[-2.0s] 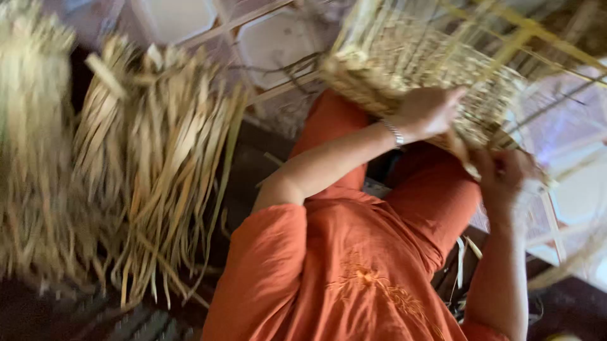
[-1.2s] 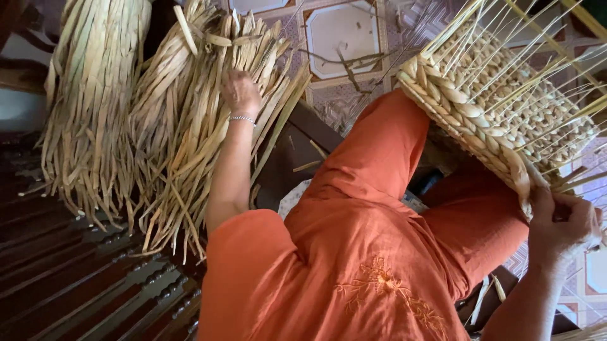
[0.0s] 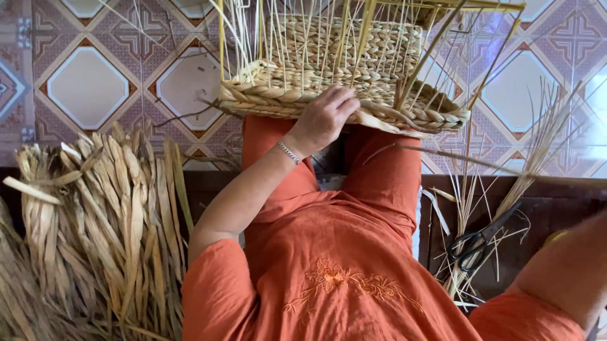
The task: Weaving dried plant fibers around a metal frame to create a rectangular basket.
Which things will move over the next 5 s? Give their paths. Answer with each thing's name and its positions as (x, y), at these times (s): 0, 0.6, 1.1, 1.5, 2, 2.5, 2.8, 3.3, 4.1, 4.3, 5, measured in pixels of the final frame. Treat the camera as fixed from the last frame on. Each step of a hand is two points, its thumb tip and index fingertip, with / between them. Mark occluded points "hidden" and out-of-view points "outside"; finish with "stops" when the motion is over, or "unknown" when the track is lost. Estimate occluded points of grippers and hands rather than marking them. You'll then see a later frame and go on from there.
woven basket on yellow metal frame: (346, 62) (356, 59) (360, 58) (360, 61) (356, 61) (358, 61) (358, 59) (354, 59) (355, 58) (352, 58) (350, 64)
dried plant fiber strand: (455, 157) (466, 135) (489, 132) (494, 148) (437, 155) (471, 172) (463, 157) (490, 165) (504, 112) (498, 120) (474, 142)
left hand: (349, 113)/(355, 106) (345, 119)/(349, 114) (360, 95)/(374, 79) (361, 109)/(375, 83) (383, 108)/(371, 103) (358, 108)/(359, 107) (370, 87)/(375, 65) (368, 98)/(378, 97) (379, 113)/(379, 98) (371, 107)/(371, 107) (378, 95)/(379, 92)
right hand: (596, 125)/(599, 120) (369, 101)/(376, 101) (389, 122)/(397, 113) (407, 100)/(418, 100) (406, 107)/(413, 109) (389, 106)/(412, 106) (394, 124)/(411, 116) (404, 135)/(413, 128) (398, 107)/(414, 105) (392, 102)/(415, 104) (501, 161)/(515, 160)

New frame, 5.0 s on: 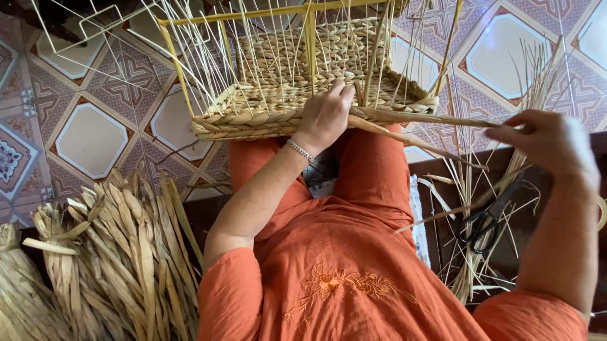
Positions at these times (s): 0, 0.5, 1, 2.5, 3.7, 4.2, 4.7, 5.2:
dried plant fiber strand: (455, 121) (474, 119) (479, 141) (413, 156) (457, 174) (456, 180) (459, 181) (477, 180)
left hand: (347, 95)/(347, 92) (364, 96)/(362, 95) (363, 129)/(365, 107) (359, 113)/(359, 98) (366, 97)/(357, 95) (364, 97)/(358, 95) (361, 94)/(355, 67) (362, 98)/(364, 101)
right hand: (491, 134)/(507, 129) (396, 138)/(403, 131) (383, 87)/(386, 88) (392, 114)/(397, 100) (358, 119)/(365, 110) (345, 129)/(360, 113) (385, 114)/(393, 112) (387, 146)/(396, 131)

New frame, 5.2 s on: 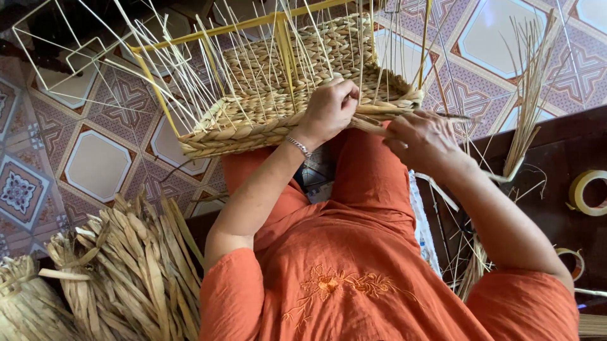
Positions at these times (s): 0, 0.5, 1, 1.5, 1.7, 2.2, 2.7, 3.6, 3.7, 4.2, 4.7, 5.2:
woven basket on yellow metal frame: (289, 81) (288, 82) (287, 82) (287, 82) (284, 83) (282, 79) stops
dried plant fiber strand: (474, 170) (467, 73) (390, 93) (383, 96) (392, 104) (411, 95) hidden hidden hidden hidden hidden hidden
left hand: (352, 98)/(355, 100) (356, 118)/(358, 109) (365, 111)/(363, 91) (357, 104)/(359, 93) (353, 111)/(351, 104) (355, 85)/(355, 62) (347, 122)/(369, 88) (361, 103)/(362, 91) (360, 103)/(362, 90) (357, 101)/(357, 89) (369, 107)/(361, 99) (356, 109)/(348, 109)
right hand: (380, 144)/(387, 128) (388, 86)/(395, 90) (400, 90)/(400, 101) (394, 98)/(398, 93) (373, 102)/(396, 97) (374, 131)/(393, 111) (397, 118)/(399, 105) (389, 84)/(383, 79) (399, 81)/(390, 76) (405, 97)/(406, 89) (398, 101)/(399, 98) (399, 100)/(405, 93)

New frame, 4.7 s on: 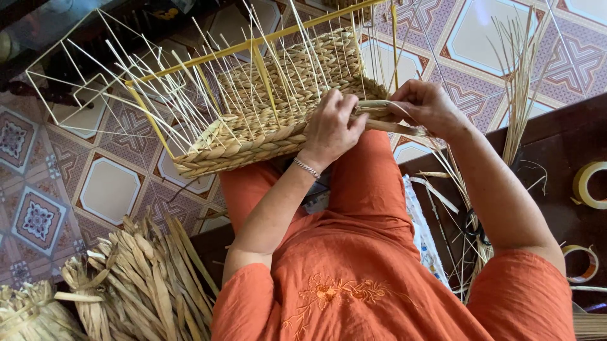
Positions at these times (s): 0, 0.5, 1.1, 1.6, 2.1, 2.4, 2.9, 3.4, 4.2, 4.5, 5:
left hand: (363, 112)/(355, 105) (349, 116)/(342, 116) (363, 120)/(354, 110) (353, 122)/(348, 120) (357, 102)/(349, 76) (354, 102)/(350, 78) (357, 108)/(367, 99) (377, 116)/(362, 113) (360, 112)/(355, 113) (366, 98)/(362, 71) (369, 104)/(380, 102)
right hand: (392, 104)/(393, 102) (392, 104)/(399, 97) (378, 114)/(385, 100) (366, 115)/(387, 104) (377, 121)/(389, 119) (376, 132)/(391, 122) (397, 119)/(410, 119) (395, 91)/(404, 97) (381, 104)/(403, 104) (402, 116)/(410, 118) (396, 146)/(397, 119)

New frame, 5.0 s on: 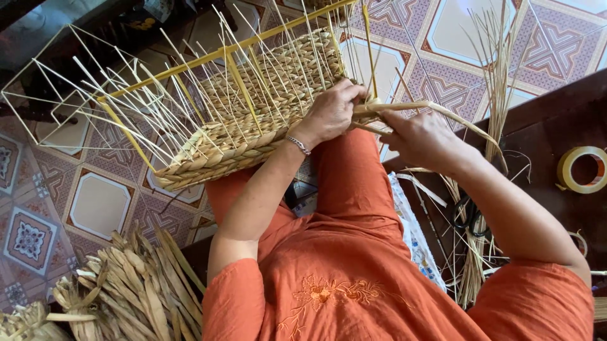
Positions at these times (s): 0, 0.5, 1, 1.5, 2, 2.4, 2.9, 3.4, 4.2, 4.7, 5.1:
woven basket on yellow metal frame: (247, 99) (249, 98) (248, 97) (244, 97) (251, 97) (257, 101) (258, 104) (257, 121) (255, 112) (251, 108) (249, 101)
dried plant fiber strand: hidden hidden hidden hidden hidden hidden hidden hidden (270, 195) (360, 153) (399, 133)
left hand: (353, 101)/(364, 99) (376, 121)/(365, 111) (357, 112)/(354, 106) (351, 97)/(345, 94) (316, 120)/(310, 103) (146, 163)/(139, 160) (144, 163)/(162, 158) (184, 239)/(157, 239) (260, 207)/(257, 201) (327, 165)/(325, 153) (347, 105)/(344, 86)
right hand: (382, 142)/(382, 115) (398, 82)/(403, 85) (371, 103)/(384, 87) (367, 102)/(384, 100) (376, 97)/(380, 100) (377, 95)/(380, 99) (373, 97)/(376, 100) (373, 102)/(377, 106) (373, 110)/(378, 104) (452, 90)/(434, 96) unknown

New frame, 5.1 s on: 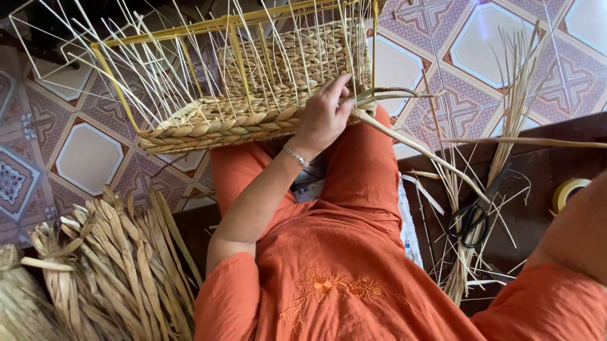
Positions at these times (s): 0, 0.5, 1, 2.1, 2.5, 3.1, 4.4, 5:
woven basket on yellow metal frame: (252, 81) (251, 78) (250, 78) (248, 76) (246, 79) (247, 80) (252, 77) (265, 64)
dried plant fiber strand: (401, 136) (460, 115) (450, 90) (471, 101) (469, 101) (468, 105) (470, 105) (457, 109)
left hand: (352, 101)/(352, 81) (344, 112)/(341, 110) (350, 105)/(345, 104) (358, 95)/(358, 85) (371, 85)/(361, 88) (369, 83)/(359, 91) (379, 86)/(362, 97) (317, 92)/(304, 110)

